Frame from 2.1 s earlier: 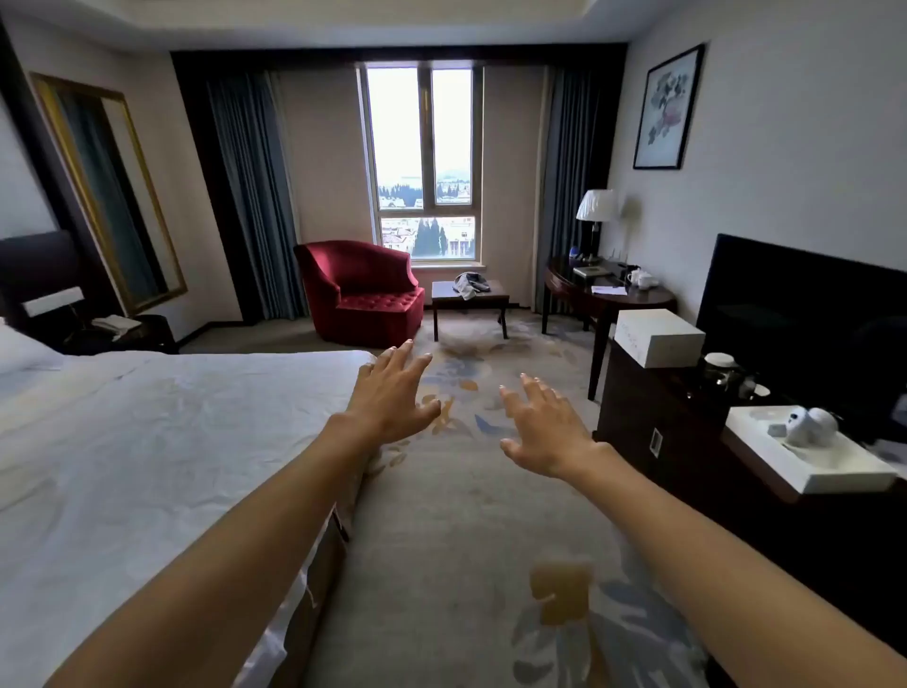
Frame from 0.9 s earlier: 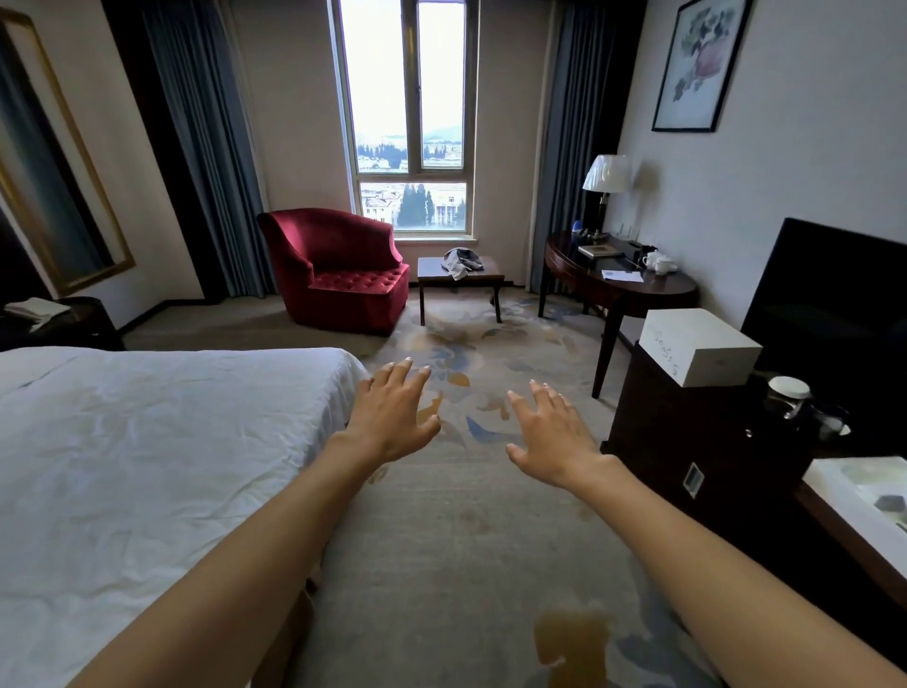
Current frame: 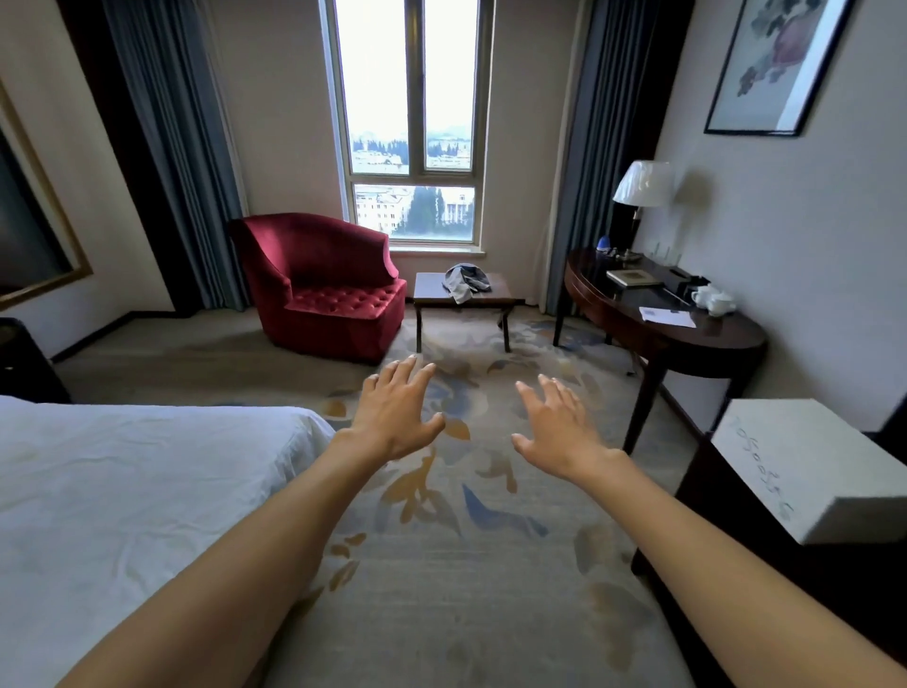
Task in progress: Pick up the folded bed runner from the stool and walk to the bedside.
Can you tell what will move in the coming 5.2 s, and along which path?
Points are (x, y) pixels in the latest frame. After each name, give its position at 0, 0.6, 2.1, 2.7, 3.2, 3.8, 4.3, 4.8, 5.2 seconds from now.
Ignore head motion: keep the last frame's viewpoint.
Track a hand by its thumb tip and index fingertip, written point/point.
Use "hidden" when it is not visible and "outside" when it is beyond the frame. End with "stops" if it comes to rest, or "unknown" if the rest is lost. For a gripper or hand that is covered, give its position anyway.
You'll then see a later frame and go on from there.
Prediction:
blue, red and grey bed runner: (466, 282) (466, 282) (466, 282) (466, 282) (466, 282) (466, 282) (467, 282) (468, 307) (470, 314)
left hand: (441, 410)/(430, 356) (432, 308)/(425, 279) (468, 230)/(467, 218) (469, 217)/(467, 207) (461, 212)/(459, 205) (465, 217)/(462, 215) (464, 244)/(458, 243) (465, 272)/(457, 266) (465, 279)/(460, 272)
right hand: (510, 432)/(521, 374) (473, 316)/(480, 287) (484, 241)/(487, 229) (481, 226)/(481, 215) (472, 220)/(471, 211) (477, 226)/(477, 220) (475, 248)/(472, 244) (469, 271)/(461, 264) (469, 278)/(464, 275)

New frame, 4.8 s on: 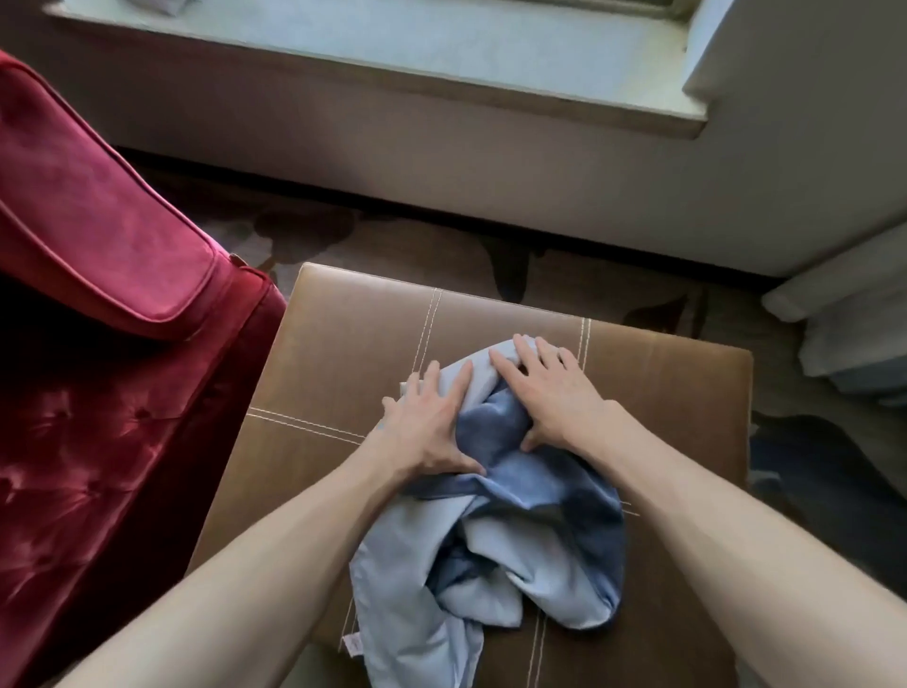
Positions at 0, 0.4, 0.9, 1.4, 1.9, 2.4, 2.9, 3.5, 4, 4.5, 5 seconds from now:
blue, red and grey bed runner: (489, 504) (496, 508) (491, 502) (482, 479) (288, 425) outside hidden hidden hidden hidden hidden
left hand: (483, 473)/(468, 360) (484, 475)/(480, 378) (454, 433)/(479, 379) (442, 487)/(453, 409) outside unknown
right hand: (522, 440)/(497, 345) (520, 446)/(504, 385) (516, 417)/(512, 400) (525, 445)/(514, 422) (149, 421)/(115, 401) unknown

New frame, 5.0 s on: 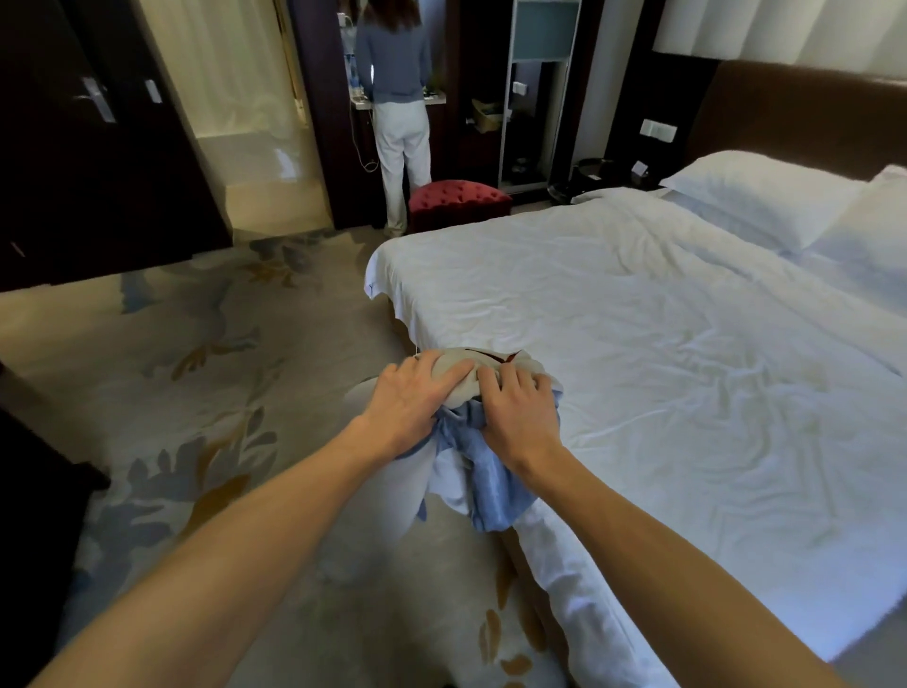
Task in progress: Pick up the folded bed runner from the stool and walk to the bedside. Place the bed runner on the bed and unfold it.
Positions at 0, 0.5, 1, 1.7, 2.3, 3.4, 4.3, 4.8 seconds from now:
blue, red and grey bed runner: (453, 443) (449, 320) (482, 258) (566, 233) (571, 276) (568, 321) (572, 298) (568, 289)
left hand: (432, 418)/(466, 363) (441, 295)/(467, 260) (484, 236)/(512, 211) (573, 216)/(601, 205) (578, 267)/(605, 261) (572, 317)/(584, 314) (534, 286)/(537, 286) (559, 303)/(560, 305)
right hand: (493, 407)/(495, 383) (484, 301)/(487, 283) (517, 254)/(522, 236) (588, 240)/(601, 230) (586, 289)/(600, 280) (574, 336)/(595, 325) (560, 288)/(559, 290) (597, 309)/(597, 310)

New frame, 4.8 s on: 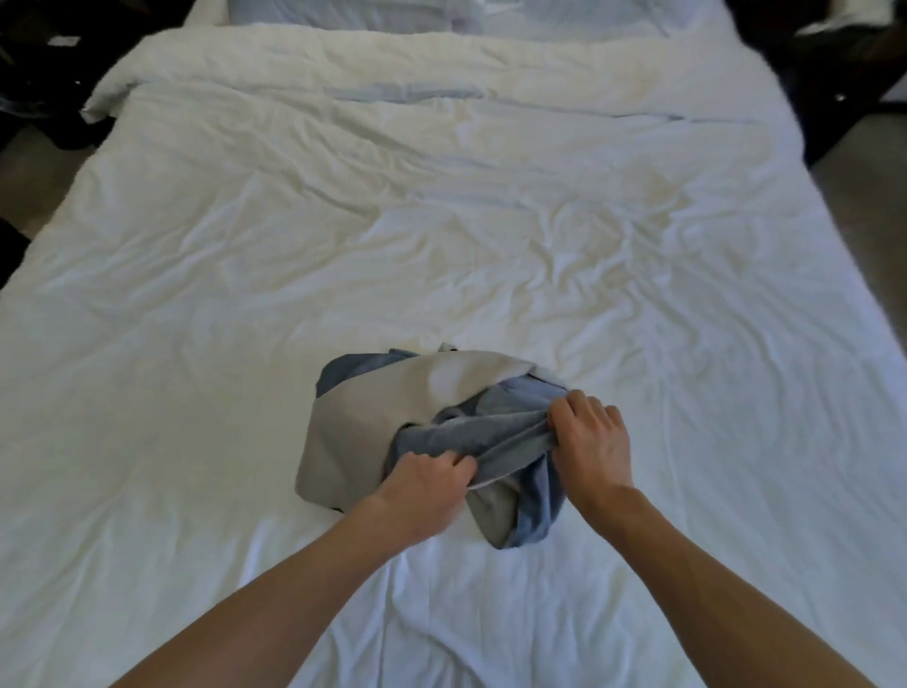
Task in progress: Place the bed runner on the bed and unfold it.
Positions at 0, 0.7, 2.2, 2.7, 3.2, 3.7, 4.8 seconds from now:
blue, red and grey bed runner: (442, 426) (529, 500) (697, 551) (893, 616) (880, 540) outside (866, 460)
left hand: (470, 476)/(466, 467) (651, 552)/(647, 556) (766, 618)/(767, 646) outside outside outside outside
right hand: (561, 432)/(560, 430) (641, 604)/(628, 598) outside outside outside outside outside

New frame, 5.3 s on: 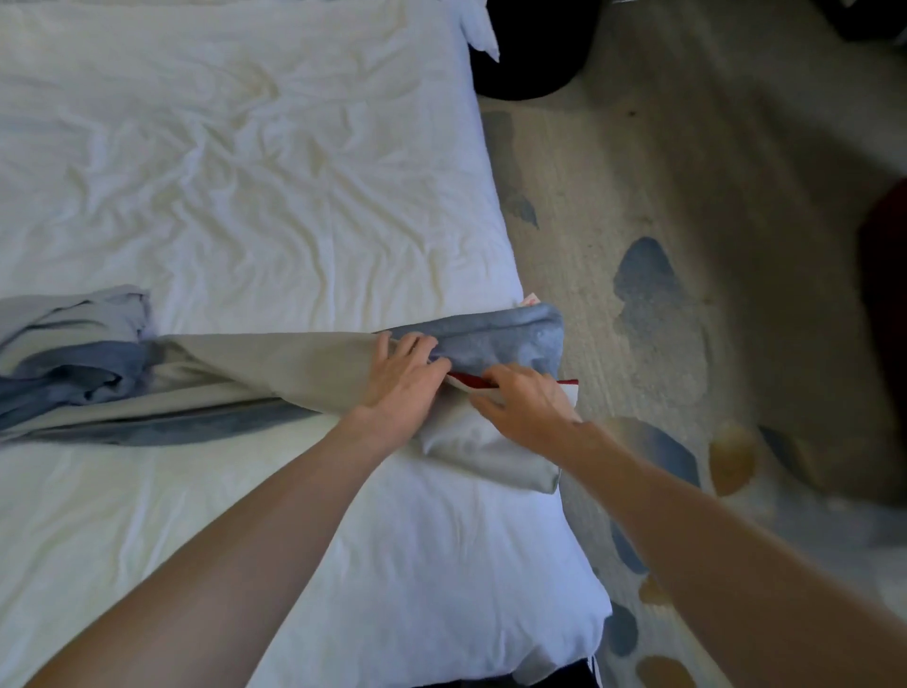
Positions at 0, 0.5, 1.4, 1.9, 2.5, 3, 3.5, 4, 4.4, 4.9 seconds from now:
blue, red and grey bed runner: (241, 372) (182, 424) (192, 517) (121, 459) (110, 390) (59, 436) (30, 507) (39, 509) (52, 533) (43, 524)
left hand: (431, 376)/(444, 362) (379, 499)/(399, 491) outside/(384, 676) (277, 535)/(289, 502) (151, 438)/(182, 411) (96, 481)/(123, 470) (62, 585)/(94, 565) (65, 593)/(66, 602) (29, 669)/(32, 678) (41, 556)/(55, 492)
right hand: (482, 388)/(491, 383) (542, 534)/(520, 519) outside/(483, 672) (394, 551)/(404, 534) (202, 467)/(217, 446) (202, 518)/(180, 510) (172, 654)/(131, 639) outside/(136, 670) outside (84, 577)/(94, 572)

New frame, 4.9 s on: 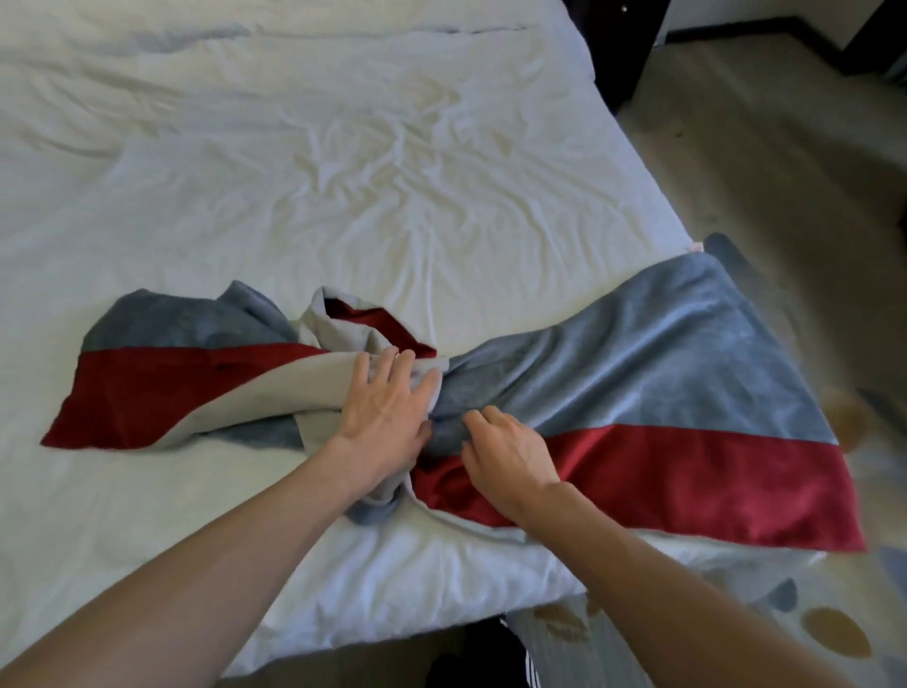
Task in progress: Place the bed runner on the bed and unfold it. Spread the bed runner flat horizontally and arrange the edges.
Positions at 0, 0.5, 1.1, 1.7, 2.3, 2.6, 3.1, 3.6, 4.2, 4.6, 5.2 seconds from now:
blue, red and grey bed runner: (425, 397) (393, 391) (295, 409) (201, 436) (16, 442) outside outside (43, 440) (276, 424) (271, 428) (259, 441)
left hand: (424, 426)/(427, 373) (370, 357)/(381, 346) (238, 450)/(221, 431) (189, 416)/(141, 339) outside outside outside (5, 481)/(15, 429) (276, 489)/(282, 464) (227, 550)/(253, 528) (230, 550)/(239, 538)
right hand: (470, 439)/(473, 436) (403, 376)/(404, 344) (276, 393)/(355, 345) (200, 461)/(192, 444) outside outside outside (21, 478)/(27, 428) (363, 515)/(351, 469) (376, 561)/(352, 543) (367, 591)/(344, 541)

